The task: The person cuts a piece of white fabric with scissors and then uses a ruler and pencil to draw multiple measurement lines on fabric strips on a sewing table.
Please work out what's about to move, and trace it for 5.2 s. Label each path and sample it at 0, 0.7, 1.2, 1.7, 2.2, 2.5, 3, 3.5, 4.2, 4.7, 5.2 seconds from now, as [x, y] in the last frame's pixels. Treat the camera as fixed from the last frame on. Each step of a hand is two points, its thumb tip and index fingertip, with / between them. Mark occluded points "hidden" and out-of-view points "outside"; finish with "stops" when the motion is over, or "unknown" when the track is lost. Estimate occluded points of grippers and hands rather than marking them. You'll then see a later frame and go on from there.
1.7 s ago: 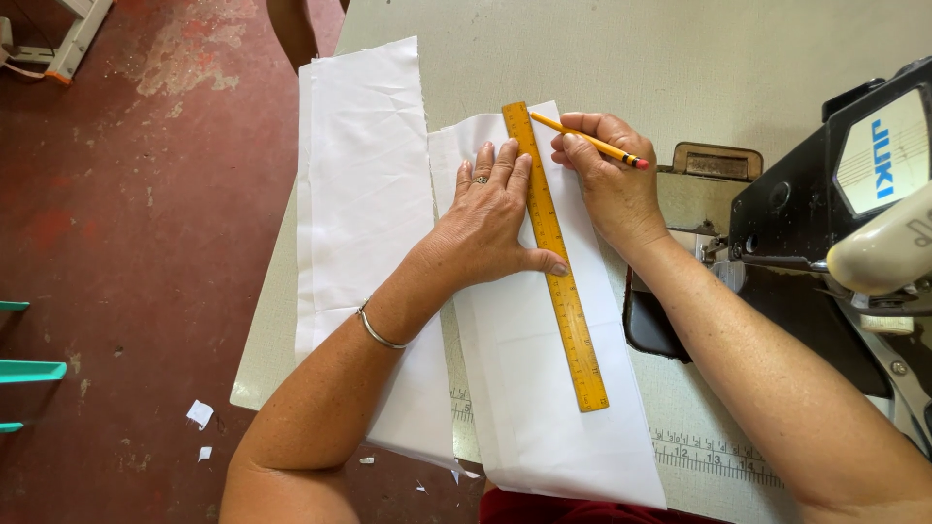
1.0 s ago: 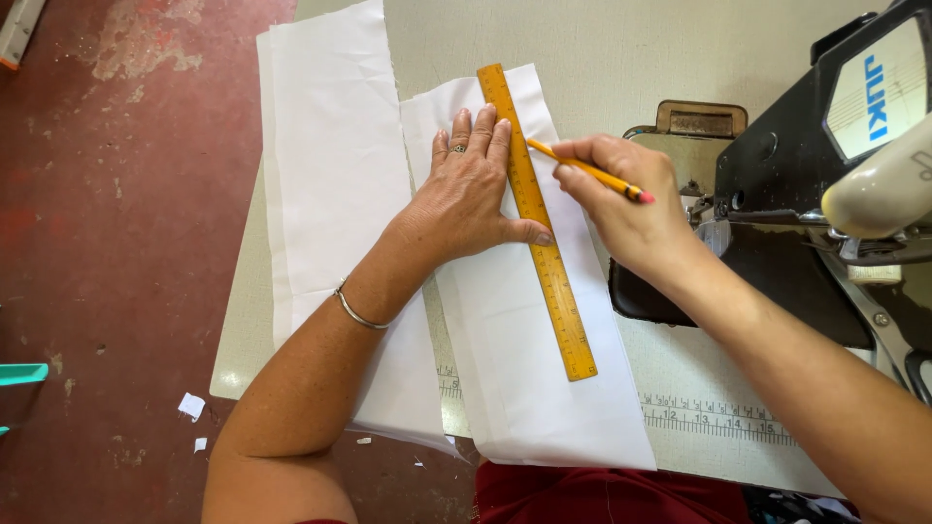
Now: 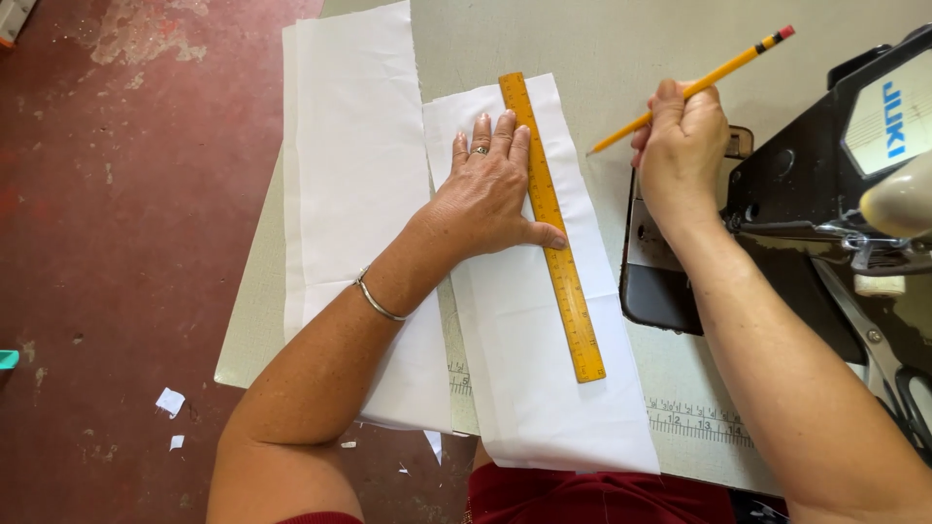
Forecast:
yellow ruler: [552, 229] [550, 227] [553, 231] [551, 226] [550, 225] [549, 223] [545, 191] [551, 213] stops
yellow pencil with pink eraser: [690, 90] [645, 115] [590, 24] [658, 158] [655, 178] [649, 182] [626, 132] [612, 143] [617, 144] [611, 142] [678, 373]
left hand: [569, 246]/[523, 124] [573, 247]/[520, 134] [571, 246]/[521, 125] [570, 246]/[523, 124] [570, 244]/[520, 124] [569, 243]/[522, 123] [563, 199]/[534, 124] [566, 222]/[538, 136] [571, 232]/[541, 111] [570, 258]/[535, 115] [567, 258]/[534, 112]
right hand: [673, 76]/[656, 101] [617, 119]/[604, 146] outside/[579, 18] [623, 155]/[616, 167] [621, 174]/[613, 184] [614, 179]/[607, 184] [604, 128]/[601, 136] [603, 139]/[599, 149] [595, 144]/[589, 146] [592, 144]/[589, 147] [642, 355]/[636, 348]

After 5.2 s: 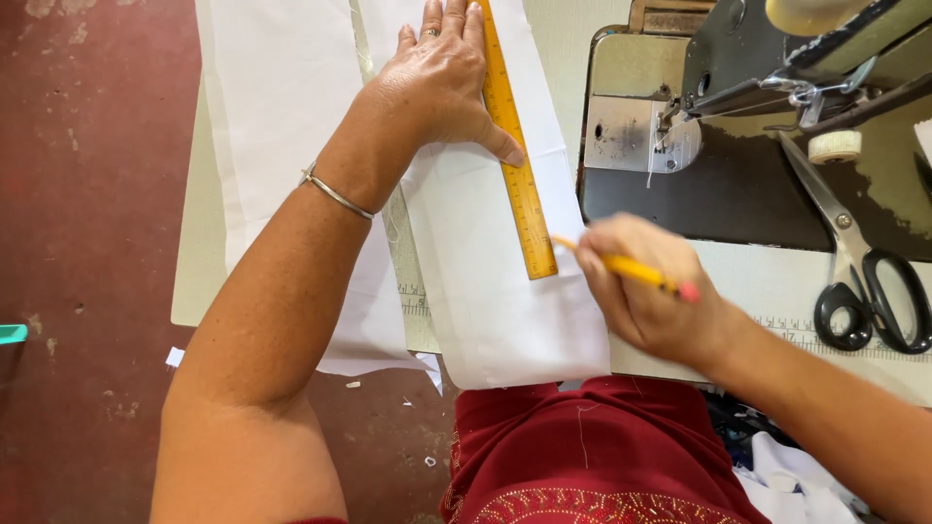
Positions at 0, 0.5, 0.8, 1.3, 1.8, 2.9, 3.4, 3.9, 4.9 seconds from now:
yellow ruler: [504, 122] [501, 107] [500, 116] [450, 129] [455, 136] [459, 143] [460, 76] [462, 75] [461, 60]
yellow pencil with pink eraser: [626, 268] [676, 139] [648, 133] [588, 16] [558, 21] [635, 216] [632, 129] [656, 183] [568, 85]
white fabric strip: [486, 166] [486, 166] [486, 166] [426, 176] [429, 178] [427, 191] [435, 137] [438, 142] [443, 137]
left hand: [523, 167]/outside [524, 170]/[474, 0] [522, 172]/[466, 6] [474, 181]/[411, 19] [474, 180]/[409, 20] [513, 277]/[449, 107] [512, 193]/[444, 25] [505, 184]/[443, 15] [495, 142]/[455, 61]
right hand: [588, 254]/[585, 248] [649, 132]/[630, 130] [619, 123]/[604, 117] [567, 6]/[547, 29] [530, 16]/[518, 44] [590, 215]/[575, 221] [586, 130]/[575, 144] [606, 168]/[589, 162] [530, 89]/[531, 94]

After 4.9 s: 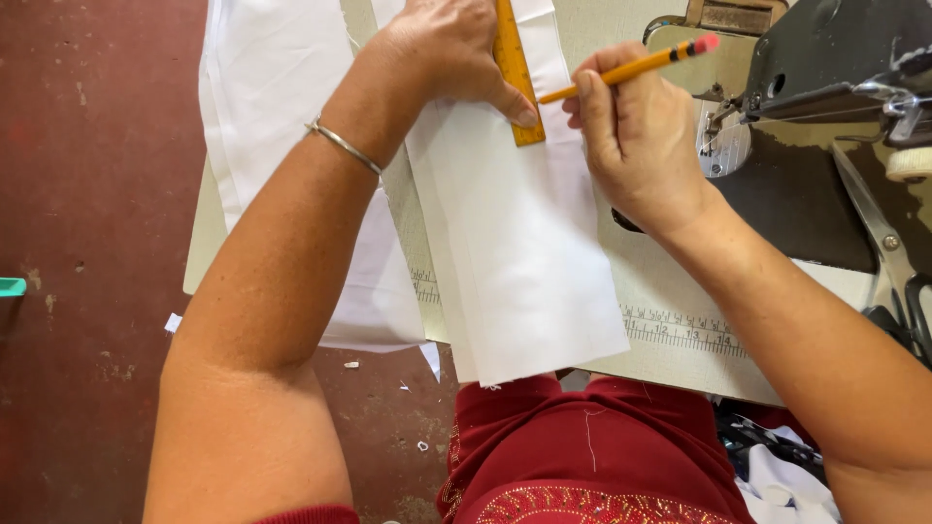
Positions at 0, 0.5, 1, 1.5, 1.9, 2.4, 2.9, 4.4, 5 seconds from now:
yellow ruler: [507, 36] [516, 77] [540, 162] [544, 196] [545, 179] [536, 181] stops
yellow pencil with pink eraser: [629, 71] [593, 56] [558, 78] [572, 63] [601, 53] [636, 52] [621, 61] [584, 66] [644, 326]
white fabric strip: [489, 116] [501, 138] [496, 115] stops
left hand: [534, 127]/[498, 38] [544, 157]/[501, 88] [576, 294]/[533, 108] [587, 347]/[542, 162] [584, 251]/[528, 92] [571, 249]/[514, 87] [572, 251]/[520, 91] [567, 269]/[522, 92] [569, 265]/[520, 91]
right hand: [589, 72]/[586, 78] [575, 51]/[576, 66] [583, 49]/[573, 72] [581, 46]/[584, 69] [580, 51]/[576, 52] [607, 46]/[592, 52] [595, 53]/[581, 64] [562, 67]/[551, 73] [609, 314]/[603, 298]

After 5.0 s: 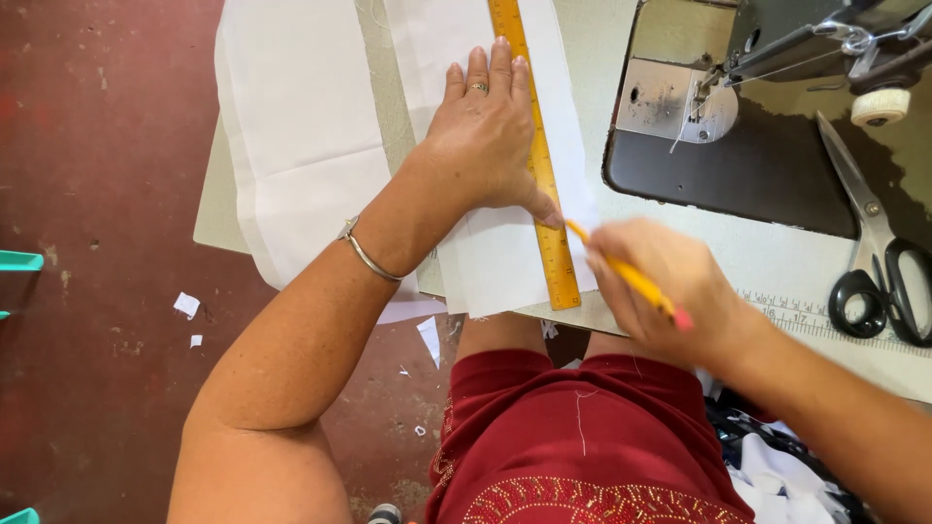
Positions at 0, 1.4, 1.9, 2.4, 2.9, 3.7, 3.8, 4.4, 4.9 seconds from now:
yellow ruler: [536, 151] [531, 150] [530, 146] [563, 136] [601, 100] [582, 59] [596, 44] [670, 39] [670, 46]
yellow pencil with pink eraser: [628, 272] [666, 89] [668, 127] [718, 293] [643, 196] [614, 154] [630, 148] [688, 148] [693, 145]
white fabric strip: [484, 87] [452, 46] [457, 50] [485, 17] [562, 0] outside stops
white fabric strip: [306, 128] [306, 128] [306, 128] [306, 128] [304, 120] [405, 132] [414, 127] [446, 125] [463, 159]
left hand: [563, 229]/[520, 59] [556, 231]/[524, 69] [554, 229]/[518, 67] [581, 210]/[554, 45] [476, 104]/[414, 13] [485, 124]/[416, 52] [494, 117]/[425, 45] [519, 95]/[438, 27] [557, 158]/[475, 82]
right hand: [595, 261]/[591, 247] [643, 82]/[623, 75] [635, 120]/[617, 129] [696, 300]/[665, 301] [635, 245]/[656, 195] [610, 196]/[605, 150] [624, 188]/[622, 140] [679, 189]/[692, 135] [674, 187]/[673, 140]

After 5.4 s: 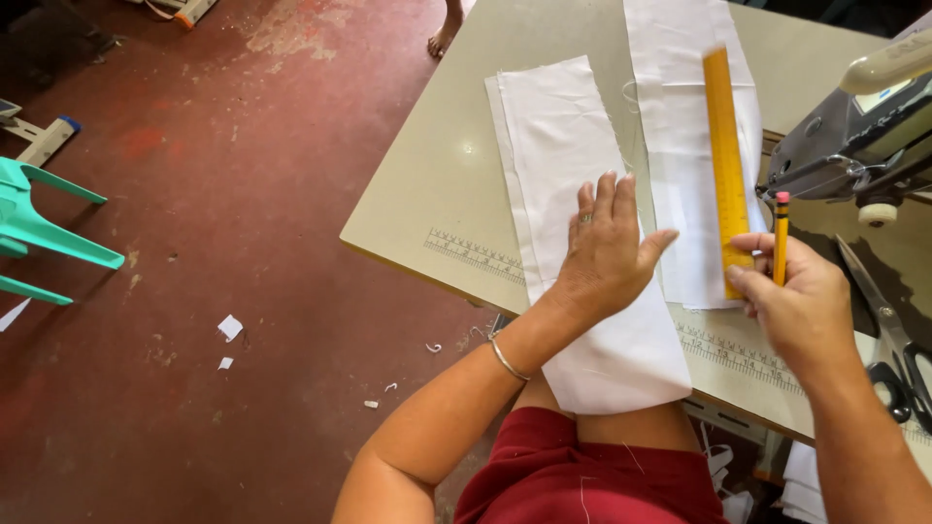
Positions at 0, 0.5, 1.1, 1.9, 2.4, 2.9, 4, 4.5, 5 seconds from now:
yellow ruler: [728, 175] [511, 105] [520, 68] [707, 131] [528, 354] outside [522, 78] [569, 38] [498, 46]
yellow pencil with pink eraser: [781, 245] [659, 351] [627, 352] [703, 178] hidden hidden [733, 309] [886, 319] [626, 364]
white fabric strip: [582, 233] [591, 212] [579, 213] [680, 320] [757, 343] [785, 25] [577, 193] [683, 162] [574, 174]
left hand: [673, 230]/[625, 179] [506, 160]/[517, 148] [517, 110]/[503, 88] [646, 258]/[631, 249] [536, 404]/[513, 379] outside [535, 102]/[529, 107] outside [488, 81]/[482, 73]
right hand: [732, 277]/[726, 250] [669, 347]/[641, 314] [640, 337]/[623, 321] [654, 227]/[643, 210] unknown

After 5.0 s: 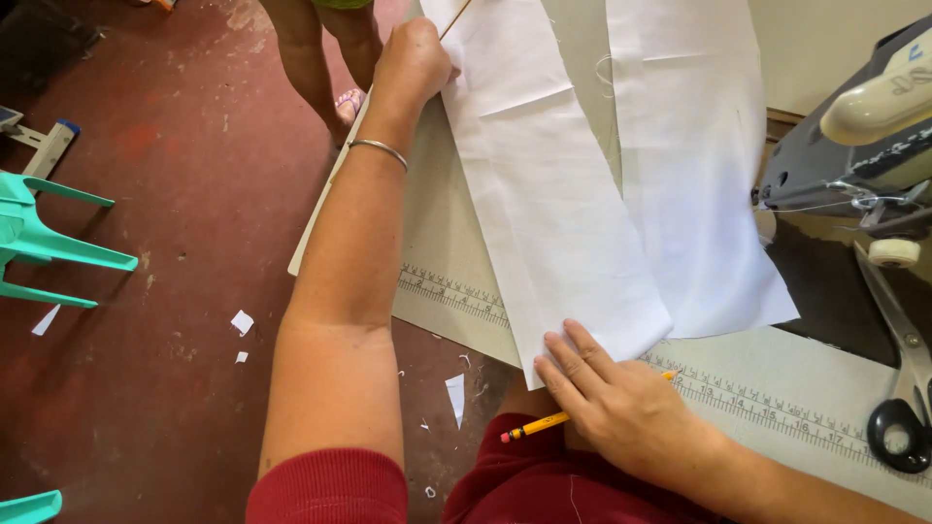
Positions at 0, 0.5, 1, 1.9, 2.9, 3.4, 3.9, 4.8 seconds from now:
yellow ruler: [444, 32] [457, 160] [452, 283] [460, 356] [477, 313] [467, 317] [460, 323] [475, 333]
yellow pencil with pink eraser: [582, 409] [580, 386] [567, 391] [653, 335] [753, 296] hidden hidden [662, 336]
white fabric strip: [542, 175] [547, 156] [536, 145] [528, 155] stops
left hand: [438, 74]/[431, 66] [510, 146]/[479, 149] [479, 276]/[478, 283] [501, 358]/[510, 335] [497, 329]/[499, 295] [492, 328]/[498, 293] [480, 330]/[485, 303] [484, 340]/[482, 317]
right hand: [575, 388]/[543, 362] [577, 367]/[536, 331] [571, 372]/[521, 333] [624, 342]/[619, 304] [703, 303]/[666, 291] unknown

